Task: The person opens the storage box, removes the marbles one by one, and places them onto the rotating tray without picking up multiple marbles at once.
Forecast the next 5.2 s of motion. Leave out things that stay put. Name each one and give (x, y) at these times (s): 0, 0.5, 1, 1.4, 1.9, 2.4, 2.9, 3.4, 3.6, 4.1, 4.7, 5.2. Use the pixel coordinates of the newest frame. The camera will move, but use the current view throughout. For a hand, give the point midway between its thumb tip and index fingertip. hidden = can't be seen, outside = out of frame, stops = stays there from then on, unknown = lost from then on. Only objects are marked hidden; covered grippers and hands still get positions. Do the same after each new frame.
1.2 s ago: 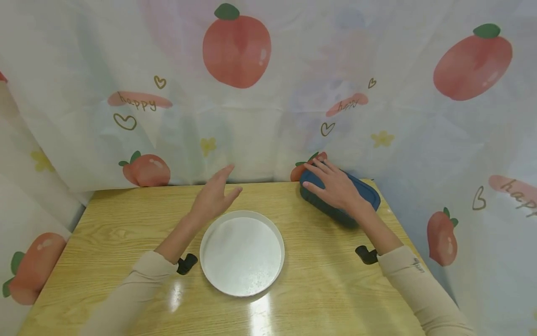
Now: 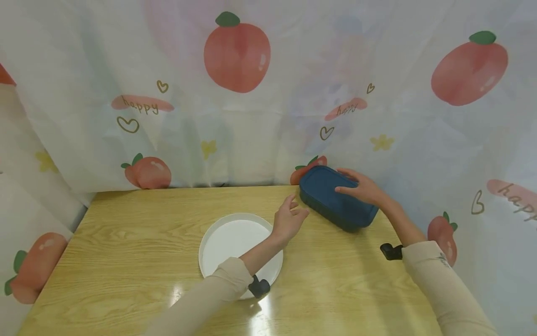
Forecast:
dark blue storage box: (335, 214) (335, 214) (337, 215) (338, 218) (337, 221) (336, 223) (335, 224) (332, 227) (331, 229) (331, 234) (329, 244) (328, 253)
dark blue box lid: (339, 196) (339, 196) (340, 196) (340, 198) (337, 200) (335, 202) (335, 204) (332, 207) (331, 209) (331, 214) (330, 229) (328, 239)
left hand: (312, 200) (323, 206) (327, 205) (328, 203) (327, 205) (324, 207) (321, 208) (316, 210) (314, 212) (312, 215) (310, 231) (308, 242)
right hand: (345, 179) (354, 183) (355, 184) (353, 186) (352, 190) (355, 194) (356, 195) (356, 199) (356, 201) (357, 207) (358, 222) (356, 233)

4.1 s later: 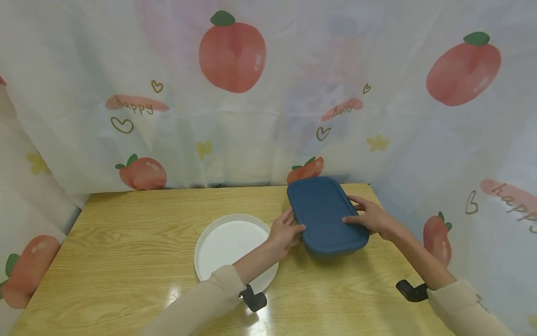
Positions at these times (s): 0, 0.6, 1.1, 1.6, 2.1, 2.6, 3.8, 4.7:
dark blue storage box: (327, 234) (326, 245) (325, 254) (320, 256) stops
dark blue box lid: (327, 215) (327, 230) (325, 239) (320, 244) stops
left hand: (308, 216) (306, 232) (304, 243) (301, 247) (299, 247) (307, 261) stops
right hand: (353, 207) (355, 222) (353, 233) (348, 239) (347, 240) (348, 239) (312, 275) (313, 272)

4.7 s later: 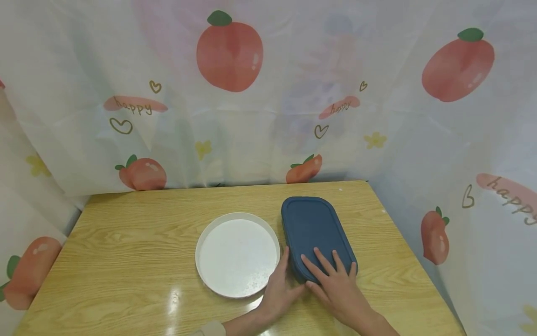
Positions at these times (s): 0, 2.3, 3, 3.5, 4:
dark blue box lid: (319, 239) hidden (372, 231) (371, 237) (369, 240)

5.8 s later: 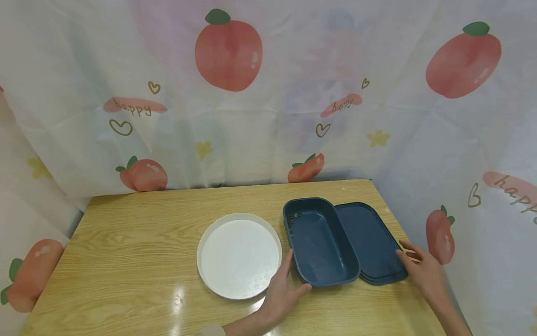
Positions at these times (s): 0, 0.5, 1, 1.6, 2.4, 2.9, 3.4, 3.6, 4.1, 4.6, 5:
left hand: (310, 263) (308, 264) (304, 262) (291, 263) (259, 267) (245, 275) (238, 284) stops
right hand: (406, 245) (385, 234) (363, 229) (345, 222) (326, 220) (318, 220) (310, 223) (308, 224) (303, 229) (303, 234) (301, 235)

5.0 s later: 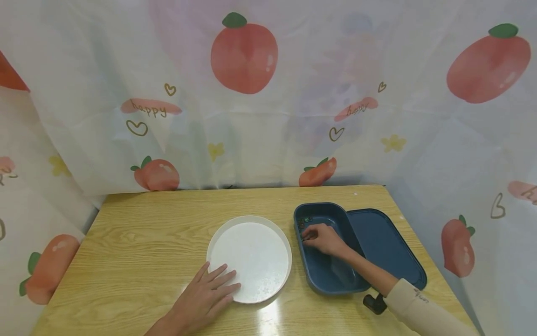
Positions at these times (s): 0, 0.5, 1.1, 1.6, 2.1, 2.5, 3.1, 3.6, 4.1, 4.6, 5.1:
yellowish glass marble: (304, 239) (304, 238) (305, 235) (305, 227) (293, 222) (278, 225) (252, 236) (244, 239) stops
right hand: (311, 240) (312, 240) (314, 236) (313, 225) (302, 221) (287, 224) (262, 236) (253, 239) stops

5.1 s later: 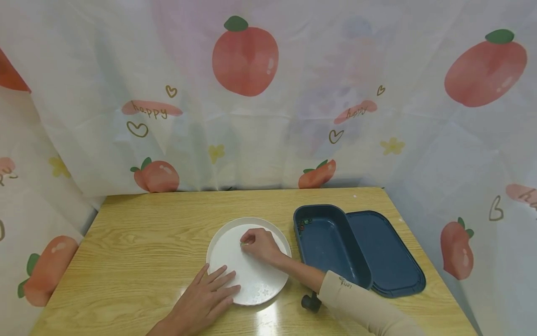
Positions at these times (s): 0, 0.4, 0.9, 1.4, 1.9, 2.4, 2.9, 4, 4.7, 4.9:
dark glass marble: (310, 220) (310, 220) (310, 220) (310, 220) (310, 220) (310, 220) (310, 220) (311, 220) (297, 214) (287, 215)
right hand: (253, 244) (255, 235) (273, 216) (296, 211) (314, 209) (318, 216) (320, 218) (321, 219) (307, 214) (296, 215)

